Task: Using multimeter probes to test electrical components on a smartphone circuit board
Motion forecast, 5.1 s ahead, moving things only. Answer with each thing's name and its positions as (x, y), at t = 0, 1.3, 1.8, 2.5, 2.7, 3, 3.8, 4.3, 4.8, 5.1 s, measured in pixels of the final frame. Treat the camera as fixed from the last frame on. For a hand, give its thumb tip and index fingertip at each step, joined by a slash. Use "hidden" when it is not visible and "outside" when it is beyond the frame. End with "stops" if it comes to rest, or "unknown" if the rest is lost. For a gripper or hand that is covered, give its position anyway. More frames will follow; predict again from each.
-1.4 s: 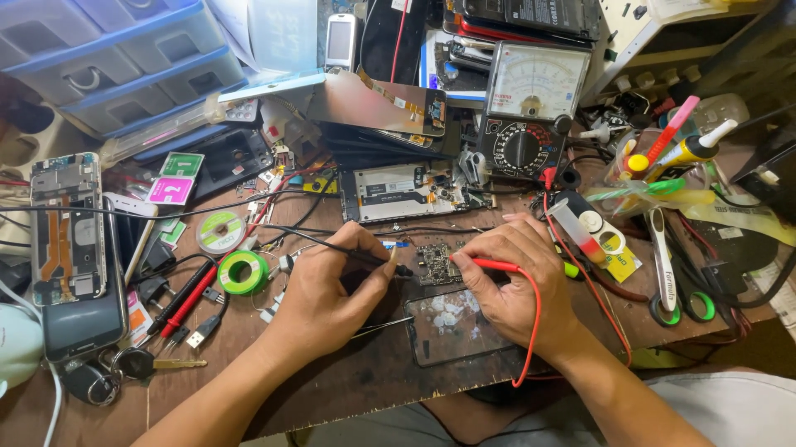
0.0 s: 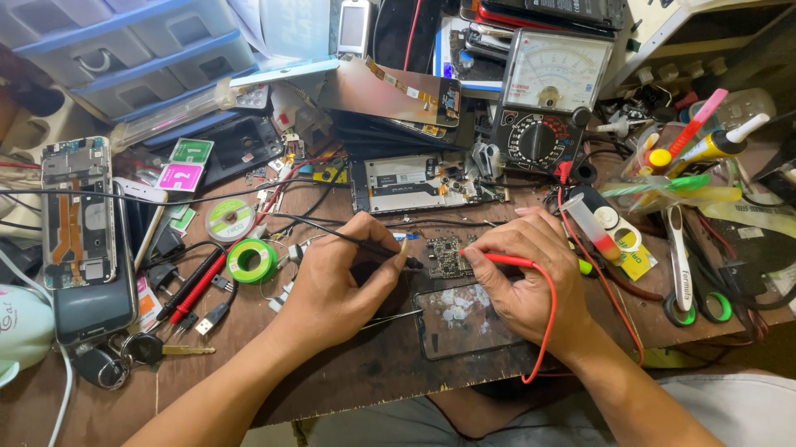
left hand: (397, 262)/(399, 252) (403, 255)/(393, 265) (403, 255)/(393, 265) (402, 257)/(392, 266) (403, 257)/(392, 265) (403, 255)/(392, 266) (399, 263)/(401, 253) stops

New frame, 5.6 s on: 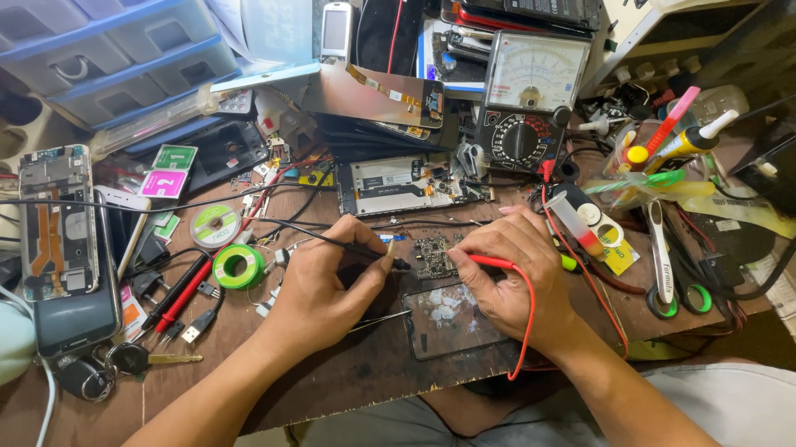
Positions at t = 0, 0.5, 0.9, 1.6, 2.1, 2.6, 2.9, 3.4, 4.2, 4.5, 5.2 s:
left hand: (381, 266)/(385, 253) (381, 267)/(385, 256) (389, 257)/(378, 268) (389, 257)/(378, 265) (382, 268)/(386, 257) stops

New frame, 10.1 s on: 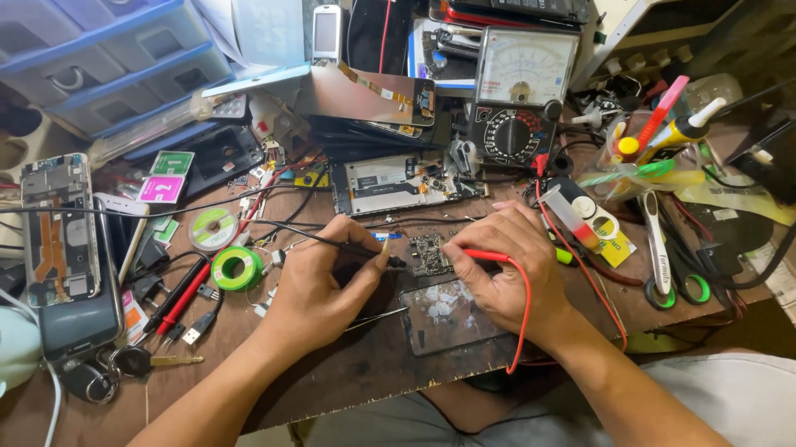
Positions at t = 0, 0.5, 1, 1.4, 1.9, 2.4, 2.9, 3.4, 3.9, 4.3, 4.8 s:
red multimeter probe: (483, 255) (484, 253) (482, 253) (482, 253) (485, 221) (484, 228) stops
right hand: (446, 246)/(455, 248) (446, 244)/(454, 248) (445, 245)/(453, 249) (445, 245)/(453, 249) (455, 216)/(460, 223) (456, 222)/(463, 230) (450, 223)/(459, 231) stops

